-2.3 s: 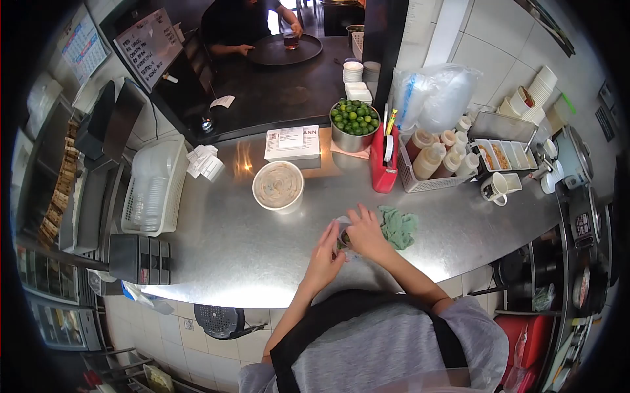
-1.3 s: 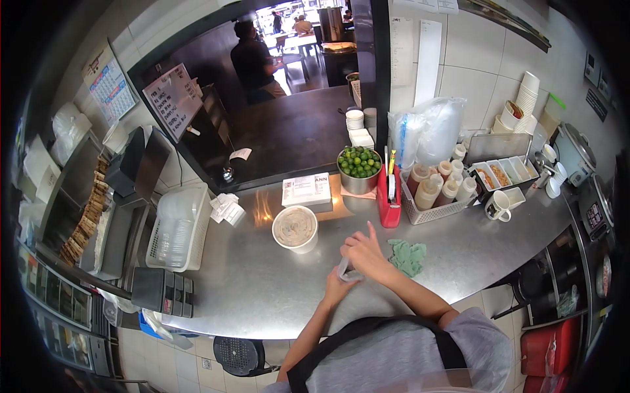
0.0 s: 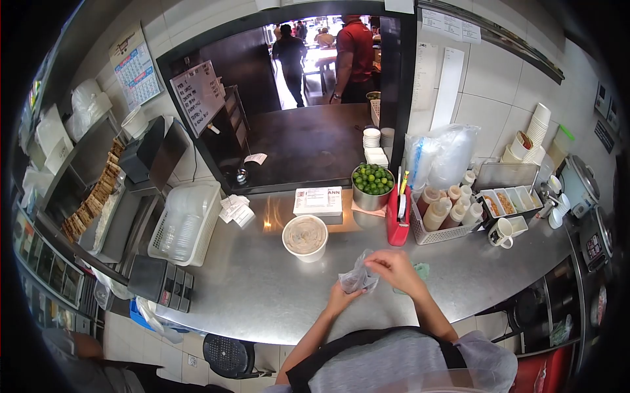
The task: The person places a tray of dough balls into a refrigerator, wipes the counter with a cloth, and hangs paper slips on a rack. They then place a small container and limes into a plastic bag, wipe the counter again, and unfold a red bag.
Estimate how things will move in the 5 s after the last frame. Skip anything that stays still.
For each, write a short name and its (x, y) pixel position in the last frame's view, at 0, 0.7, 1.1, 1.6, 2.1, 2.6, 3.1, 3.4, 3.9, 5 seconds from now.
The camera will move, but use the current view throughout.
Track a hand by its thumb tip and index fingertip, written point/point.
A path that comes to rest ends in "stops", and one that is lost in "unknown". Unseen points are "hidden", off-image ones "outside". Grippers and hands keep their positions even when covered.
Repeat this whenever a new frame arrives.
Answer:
small clear plastic bag with container and limes: (358, 278) (362, 278) (353, 274) (349, 275) (346, 278) (356, 287) (347, 287) (355, 283) (353, 284) (362, 285)
left hand: (363, 292)/(357, 279) (360, 288)/(354, 255) (369, 288)/(362, 269) (362, 286)/(359, 280) (356, 288)/(353, 281) (357, 286)/(354, 279) (355, 288)/(351, 279) (352, 295)/(347, 288) (345, 287)/(343, 285) (354, 279)/(351, 274)
right hand: (370, 269)/(368, 266) (361, 285)/(361, 258) (351, 270)/(344, 269) (348, 269)/(344, 270) (342, 271)/(340, 277) (352, 287)/(356, 284) (348, 290)/(344, 284) (364, 291)/(362, 284) (367, 287)/(377, 294) (356, 262)/(364, 267)

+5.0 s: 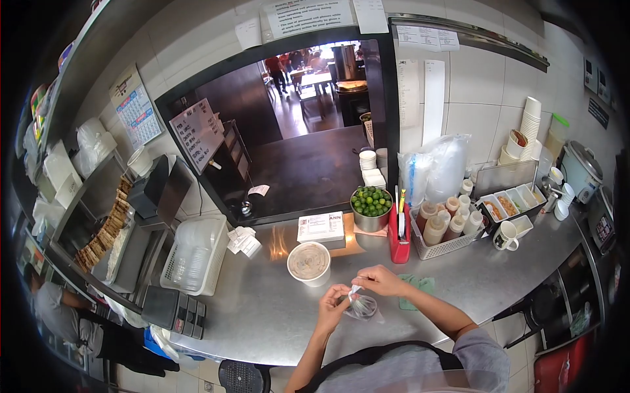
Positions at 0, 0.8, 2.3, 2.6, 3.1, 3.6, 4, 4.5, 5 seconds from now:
small clear plastic bag with container and limes: (362, 305) (356, 297) (351, 312) (352, 317) (362, 325) (364, 329) (356, 314) (360, 277) (358, 273)
green cloth: (418, 288) (418, 288) (418, 288) (418, 288) (418, 288) (418, 288) (416, 294) (359, 326) (470, 279)
left hand: (354, 299)/(351, 295) (346, 300)/(347, 297) (347, 305)/(350, 304) (349, 307)/(350, 303) (362, 320)/(367, 308) (368, 324)/(373, 313) (351, 306)/(355, 310) (360, 269)/(363, 267) (320, 279)/(316, 275)
right hand: (355, 284)/(363, 288) (350, 305)/(353, 298) (351, 308)/(345, 304) (349, 308)/(342, 304) (359, 321)/(353, 319) (367, 327)/(360, 325) (398, 301)/(392, 291) (356, 336)/(349, 317) (456, 282)/(474, 272)

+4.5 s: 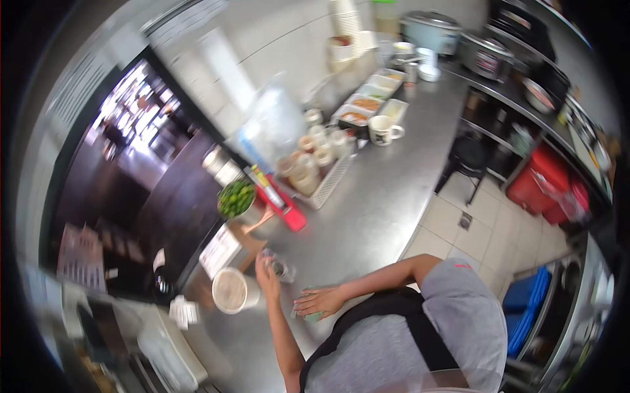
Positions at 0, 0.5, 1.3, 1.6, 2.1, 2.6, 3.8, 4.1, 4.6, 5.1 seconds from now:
green cloth: (313, 309) (376, 192) (342, 253) (364, 220) (369, 213) stops
red fabric bag: hidden hidden hidden hidden (363, 313) (364, 304) (358, 318) (361, 359) (342, 348) (309, 317)
white lidded food tub: (234, 291) (235, 292) (248, 296) stops
left hand: (269, 265)/(269, 260) (248, 299)/(243, 298) (344, 259)/(335, 252) (389, 283)/(371, 276) (411, 310)/(391, 302) (344, 304)/(337, 305) (338, 322)/(337, 322) (354, 367)/(351, 361) (343, 319)/(338, 317) (273, 356)/(274, 364)
right hand: (321, 315)/(299, 307) (365, 204)/(374, 183) (339, 243)/(327, 236) (364, 220)/(357, 198) unknown

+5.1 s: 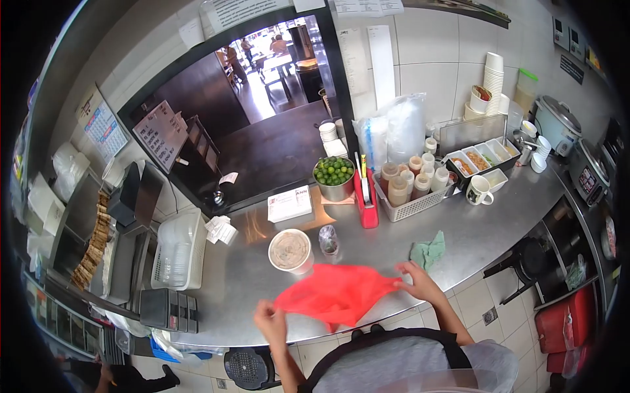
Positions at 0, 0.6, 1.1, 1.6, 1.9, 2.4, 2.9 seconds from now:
red fabric bag: (337, 295) (375, 254) (356, 282) (348, 295) (349, 293) (348, 295) (352, 287)
left hand: (281, 307)/(277, 313) (326, 294)/(321, 288) (329, 325)/(335, 317) (291, 327)/(291, 307) (292, 310)/(296, 293) (306, 313)/(307, 289) (349, 294)/(348, 293)
right hand: (397, 281)/(401, 269) (403, 259)/(398, 238) (406, 252)/(407, 248) (408, 253)/(395, 258) (401, 251)/(395, 251) (369, 285)/(367, 279) (365, 278)/(361, 272)

